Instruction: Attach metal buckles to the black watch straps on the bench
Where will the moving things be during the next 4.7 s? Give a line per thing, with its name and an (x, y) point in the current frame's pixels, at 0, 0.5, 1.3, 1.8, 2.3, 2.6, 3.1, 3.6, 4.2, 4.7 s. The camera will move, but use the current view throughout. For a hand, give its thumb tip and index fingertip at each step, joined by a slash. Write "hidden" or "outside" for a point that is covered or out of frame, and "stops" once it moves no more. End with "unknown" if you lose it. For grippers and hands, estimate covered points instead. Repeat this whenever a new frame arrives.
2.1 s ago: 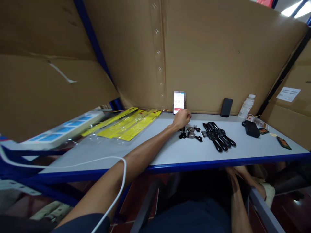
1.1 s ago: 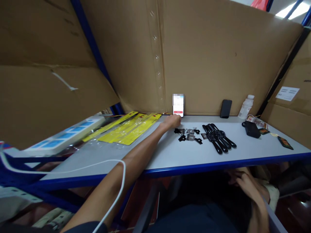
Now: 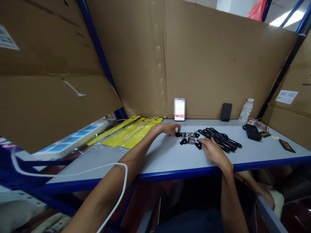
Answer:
black buckle piece: (178, 134) (178, 132) (189, 126) (204, 134) (216, 139) (215, 140) hidden hidden hidden hidden
left hand: (174, 137)/(179, 134) (176, 137)/(174, 135) (191, 129)/(187, 127) (204, 139)/(206, 135) (212, 141)/(219, 137) (209, 140)/(218, 138) (194, 131)/(200, 130) (184, 133)/(189, 131) (198, 144)/(204, 142) (199, 142)/(200, 138)
right hand: (204, 145)/(198, 141) (225, 146)/(223, 144) (202, 151)/(197, 147) (222, 148)/(218, 144) stops

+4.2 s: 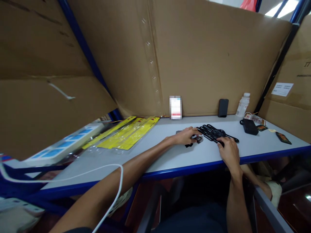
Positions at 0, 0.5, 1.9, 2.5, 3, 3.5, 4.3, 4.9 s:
silver metal buckle plate: (199, 139) (198, 136) (211, 128) (212, 134) (213, 135) stops
left hand: (195, 141)/(202, 138) (196, 139)/(198, 135) (211, 128)/(215, 129) (211, 133)/(215, 134) (210, 134)/(213, 133) (208, 133)/(213, 132) (204, 137)/(210, 134) (207, 139)/(210, 134)

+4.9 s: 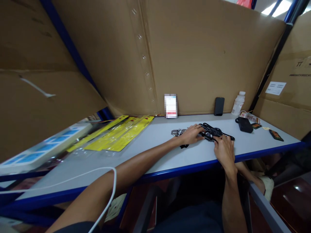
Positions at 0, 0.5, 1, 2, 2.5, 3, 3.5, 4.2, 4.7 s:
left hand: (204, 138)/(206, 133) (203, 139)/(206, 135) (204, 138)/(205, 134) (198, 132)/(202, 129) (203, 137)/(207, 135) (203, 136)/(206, 135) (180, 124)/(184, 124) (184, 127)/(187, 126) (184, 126)/(186, 126)

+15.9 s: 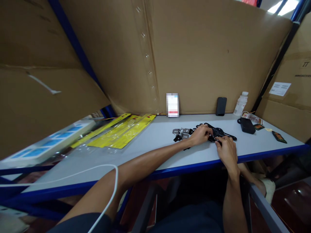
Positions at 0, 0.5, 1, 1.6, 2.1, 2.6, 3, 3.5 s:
left hand: (206, 134)/(212, 135) (204, 125)/(209, 127) (205, 138)/(207, 135) (206, 139)/(207, 138) (205, 138)/(208, 135) (204, 138)/(209, 135) (204, 139)/(207, 138) (205, 135)/(208, 134)

